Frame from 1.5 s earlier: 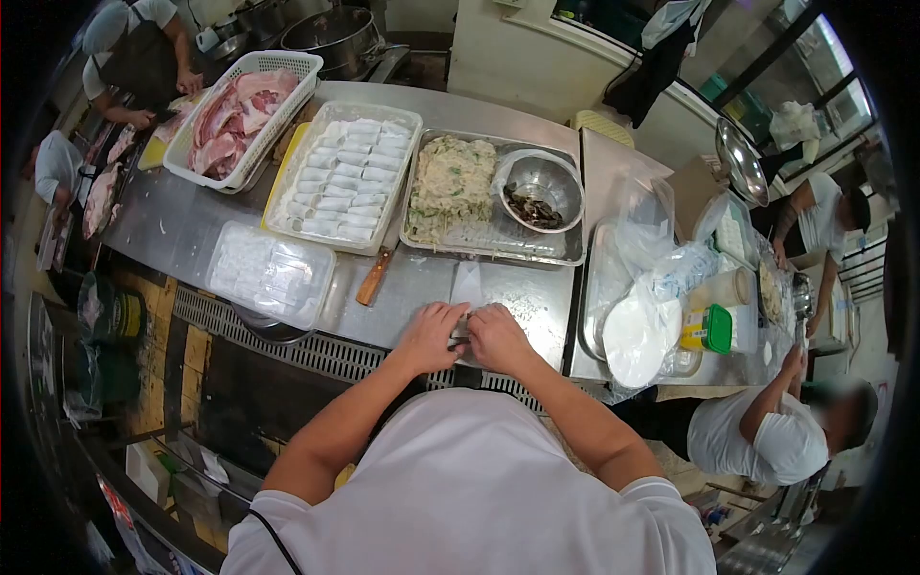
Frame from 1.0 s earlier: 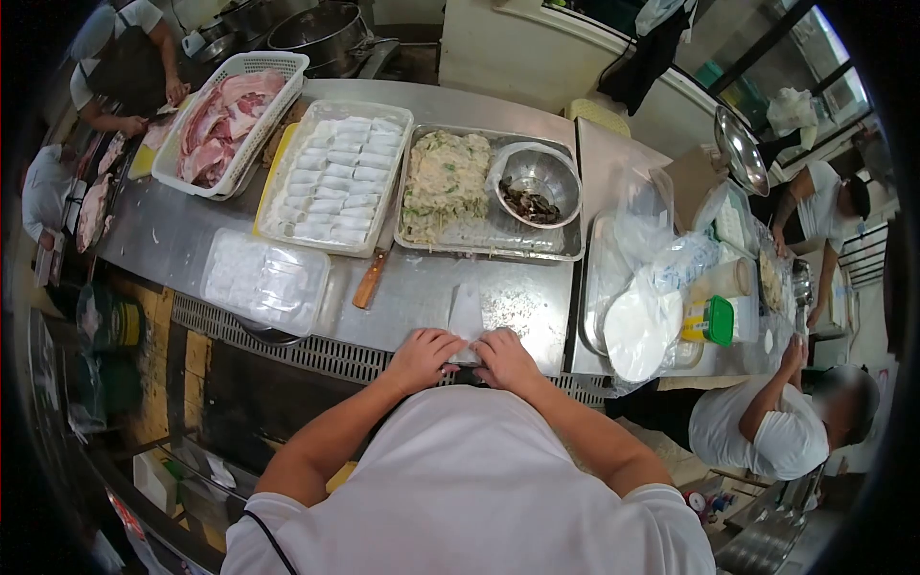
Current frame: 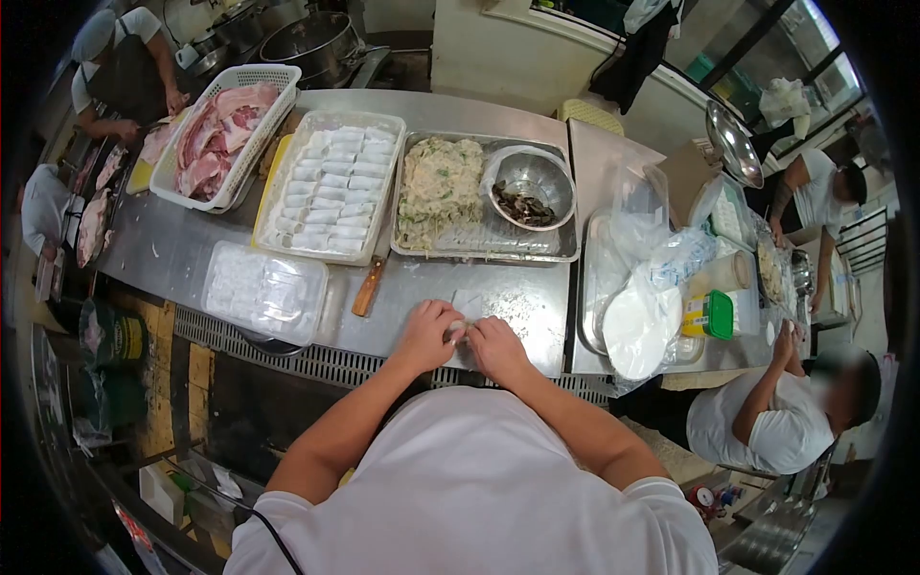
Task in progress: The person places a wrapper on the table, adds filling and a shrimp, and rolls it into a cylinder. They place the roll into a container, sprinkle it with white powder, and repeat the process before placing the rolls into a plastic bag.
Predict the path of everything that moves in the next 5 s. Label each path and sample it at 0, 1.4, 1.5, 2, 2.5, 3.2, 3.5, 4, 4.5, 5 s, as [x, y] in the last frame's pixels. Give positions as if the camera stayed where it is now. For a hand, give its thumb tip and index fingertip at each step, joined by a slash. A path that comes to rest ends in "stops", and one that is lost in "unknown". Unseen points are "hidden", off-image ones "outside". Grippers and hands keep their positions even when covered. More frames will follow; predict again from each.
white spring roll: [461, 331] [463, 326] [463, 326] [465, 326] [459, 326] [453, 303] [440, 273] [328, 129] hidden hidden
left hand: [460, 332]/[461, 320] [455, 337]/[460, 319] [455, 338]/[460, 320] [455, 337]/[460, 320] [456, 332]/[460, 317] [436, 306]/[429, 284] [423, 315]/[417, 296] [422, 317]/[415, 298] [423, 318]/[416, 296] [447, 325]/[447, 303]
right hand: [472, 347]/[473, 335] [428, 266]/[420, 255] [440, 263]/[425, 250] [491, 316]/[456, 298] [470, 339]/[464, 317] [459, 314]/[462, 285] [441, 281]/[442, 266] [330, 136]/[332, 121] [340, 152]/[335, 142] [530, 346]/[532, 334]

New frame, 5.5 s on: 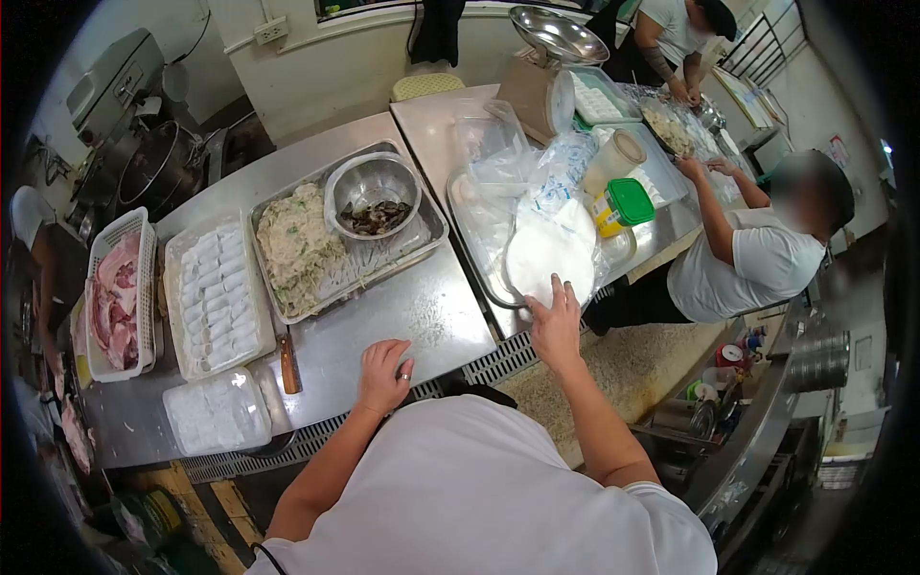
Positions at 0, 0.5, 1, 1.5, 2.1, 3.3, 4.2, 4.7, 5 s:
round white spring roll wrapper: [551, 257] [542, 259] [441, 324] [363, 344] [361, 343] [361, 335] stops
left hand: [410, 362]/[407, 345] [408, 364]/[403, 345] [402, 363]/[390, 332] [349, 392]/[346, 381] [353, 379]/[354, 364] [354, 372]/[350, 362] [352, 374]/[338, 370] stops
right hand: [542, 317]/[532, 297] [532, 307]/[536, 303] [431, 363]/[426, 355] [407, 363]/[403, 358] [399, 383]/[383, 361] [295, 314]/[300, 312] [360, 355]/[353, 343] [366, 364]/[362, 361] [372, 355]/[370, 351]

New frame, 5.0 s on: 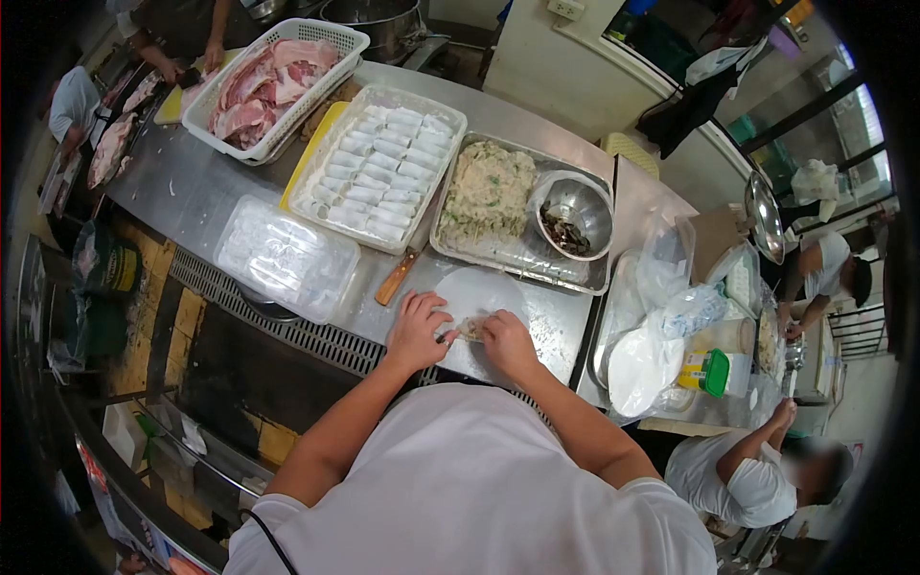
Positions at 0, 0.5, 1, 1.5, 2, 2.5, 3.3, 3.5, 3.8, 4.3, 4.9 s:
right hand: [484, 333]/[483, 329] [495, 338]/[494, 330] [481, 249]/[471, 239] [461, 247]/[450, 241] [455, 249]/[451, 245] [489, 327]/[484, 324] [542, 290]/[534, 279] [598, 234]/[594, 227] [589, 222]/[589, 221] [571, 230]/[571, 224] [594, 228]/[597, 218]

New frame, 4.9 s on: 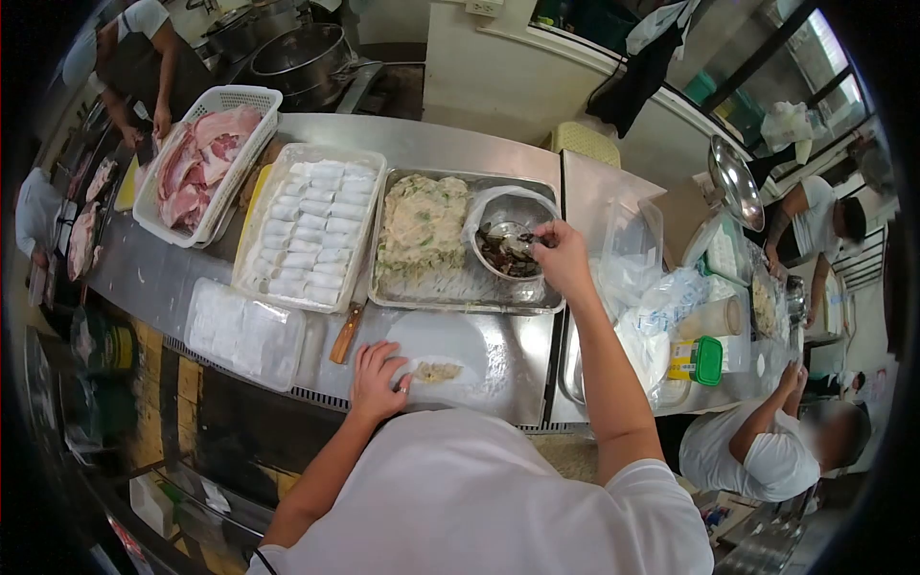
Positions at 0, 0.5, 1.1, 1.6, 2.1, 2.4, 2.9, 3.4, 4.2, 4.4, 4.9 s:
round white spring roll wrapper: [438, 352] [438, 352] [434, 349] [439, 348] [442, 353] [449, 358] [443, 363] [435, 375] [435, 401] [437, 396] [437, 379]
small dark shrimp piece: [532, 239] [441, 363] [435, 372] [438, 372] [440, 374] [446, 384] hidden hidden hidden hidden hidden
left hand: [406, 378]/[404, 362] [405, 379]/[402, 363] [400, 368]/[391, 350] [399, 361]/[388, 362] [405, 388]/[397, 387] [430, 388]/[430, 383] [428, 399]/[430, 373] [421, 410]/[435, 370] [423, 414]/[430, 399] [429, 409]/[430, 399] [429, 386]/[426, 381]
right hand: [533, 247]/[535, 235] [440, 372]/[440, 362] [460, 366]/[458, 356] [464, 371]/[468, 371] [465, 385]/[473, 385] [454, 388]/[458, 387] [440, 390]/[441, 383] [437, 402]/[438, 388] [444, 419]/[442, 401] [447, 412]/[444, 398] [441, 401]/[442, 391]

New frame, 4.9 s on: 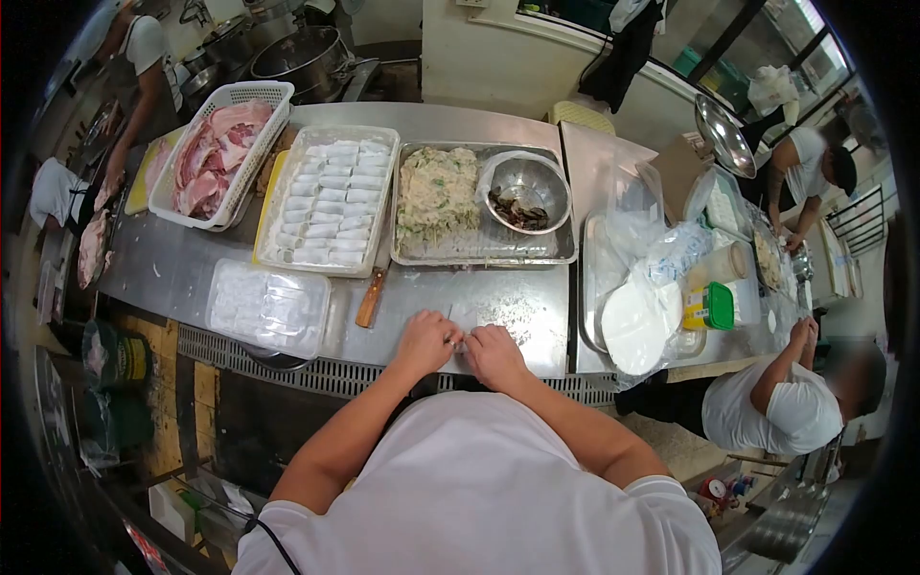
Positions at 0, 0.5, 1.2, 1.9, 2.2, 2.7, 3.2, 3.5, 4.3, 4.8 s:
round white spring roll wrapper: [461, 338] [460, 333] [462, 331] [460, 323] [465, 332] [459, 327] [459, 310] [450, 305] [373, 192] [324, 135]
left hand: [455, 340]/[452, 336] [450, 338]/[451, 328] [457, 342]/[460, 324] [454, 344]/[458, 325] [454, 344]/[458, 327] [452, 337]/[457, 322] [452, 313]/[454, 296] [444, 317]/[438, 294] [422, 325]/[413, 304] [418, 327]/[410, 306]
right hand: [468, 355]/[469, 343] [470, 344]/[471, 334] [472, 283]/[481, 268] [469, 305]/[440, 279] [487, 318]/[455, 307] [465, 342]/[460, 325] [467, 323]/[466, 299] [462, 322]/[456, 291] [376, 200]/[375, 187] [321, 142]/[323, 127]

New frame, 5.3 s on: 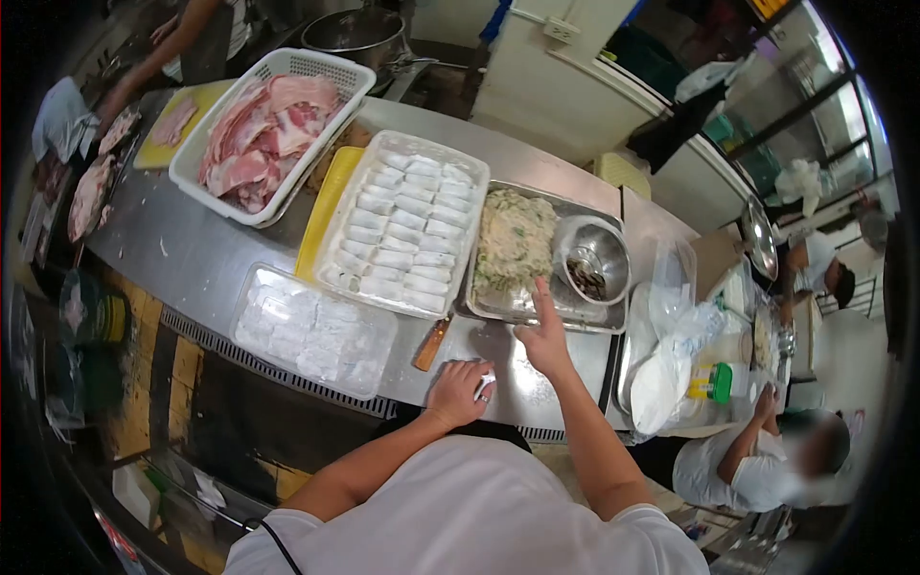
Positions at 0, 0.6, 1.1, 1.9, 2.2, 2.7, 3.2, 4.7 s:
empty clear plastic container: [674, 273] [674, 273] [674, 273] [683, 259] [567, 309] [315, 480] [223, 424] [312, 343]
left hand: [490, 386]/[490, 366] [490, 385]/[489, 365] [555, 385]/[555, 369] [521, 409]/[516, 394] [510, 395]/[513, 379] [347, 503]/[362, 493] [204, 454]/[223, 457] [276, 400]/[280, 385]
right hand: [520, 328]/[539, 279] [544, 379]/[563, 325] [601, 384]/[604, 369] [672, 312]/[673, 311] [609, 415]/[621, 411] [434, 540]/[416, 527] [443, 490]/[436, 466] [500, 469]/[503, 449]

